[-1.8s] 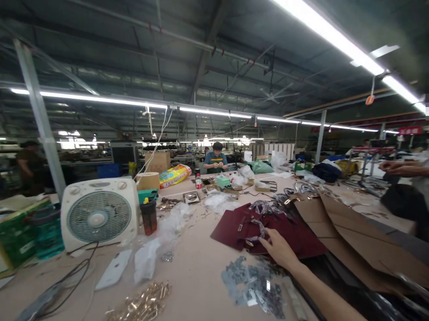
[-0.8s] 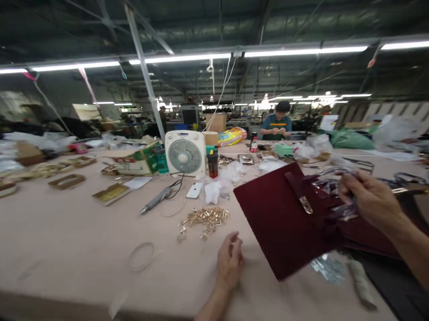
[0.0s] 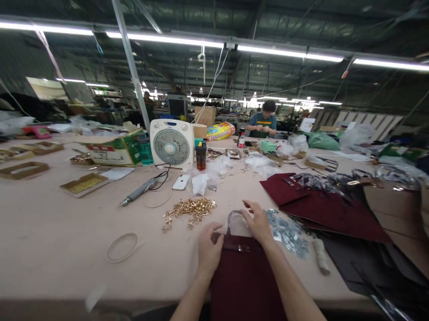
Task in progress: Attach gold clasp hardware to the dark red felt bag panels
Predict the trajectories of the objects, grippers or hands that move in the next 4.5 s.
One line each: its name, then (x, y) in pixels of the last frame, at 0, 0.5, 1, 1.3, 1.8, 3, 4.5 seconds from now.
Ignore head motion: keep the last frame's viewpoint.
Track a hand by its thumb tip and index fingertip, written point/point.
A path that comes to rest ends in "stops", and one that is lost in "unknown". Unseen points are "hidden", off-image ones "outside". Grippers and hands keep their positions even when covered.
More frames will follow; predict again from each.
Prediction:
dark red felt bag panel: (244, 278) (244, 266) (252, 275) stops
thin roll of tape: (123, 247) (123, 247) (123, 247) (123, 247) (123, 247) (140, 249) (196, 251)
left hand: (223, 235)/(223, 227) (223, 247)/(231, 244) (190, 234)/(189, 222) (188, 230)/(183, 219) (190, 229)/(189, 228) (143, 254)/(146, 251) (195, 253)/(200, 246)
right hand: (242, 210)/(242, 203) (233, 238)/(233, 231) (231, 241)/(229, 237) (231, 240)/(229, 237) (231, 240)/(229, 237) (231, 239)/(228, 238) (211, 253)/(206, 250)

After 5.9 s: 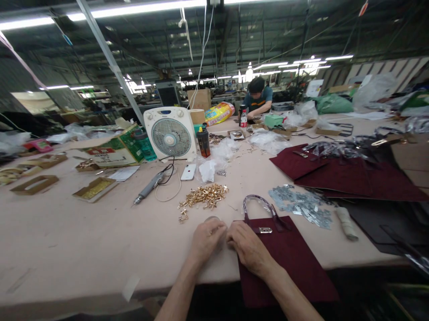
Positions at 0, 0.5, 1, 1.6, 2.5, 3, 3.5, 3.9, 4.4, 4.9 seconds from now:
thin roll of tape: (213, 227) hidden hidden (170, 219) stops
right hand: (231, 239)/(229, 245) (267, 209)/(264, 210) (302, 206)/(300, 207) (300, 208)/(297, 208) (290, 207)/(283, 202) (292, 207)/(286, 204) (293, 207)/(288, 204) (291, 208)/(288, 203) (293, 208)/(291, 207) (287, 210)/(282, 204)

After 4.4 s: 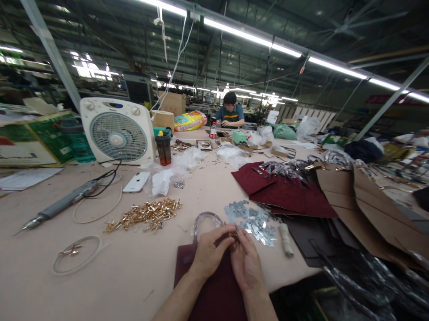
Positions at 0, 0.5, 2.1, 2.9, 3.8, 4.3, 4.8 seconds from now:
left hand: (232, 239)/(236, 228) (232, 237)/(230, 221) (231, 240)/(231, 223) (238, 249)/(240, 233) (232, 240)/(231, 233) (229, 236)/(234, 229) (228, 236)/(233, 225)
right hand: (240, 231)/(240, 228) (235, 233)/(233, 225) (235, 232)/(231, 227) unknown

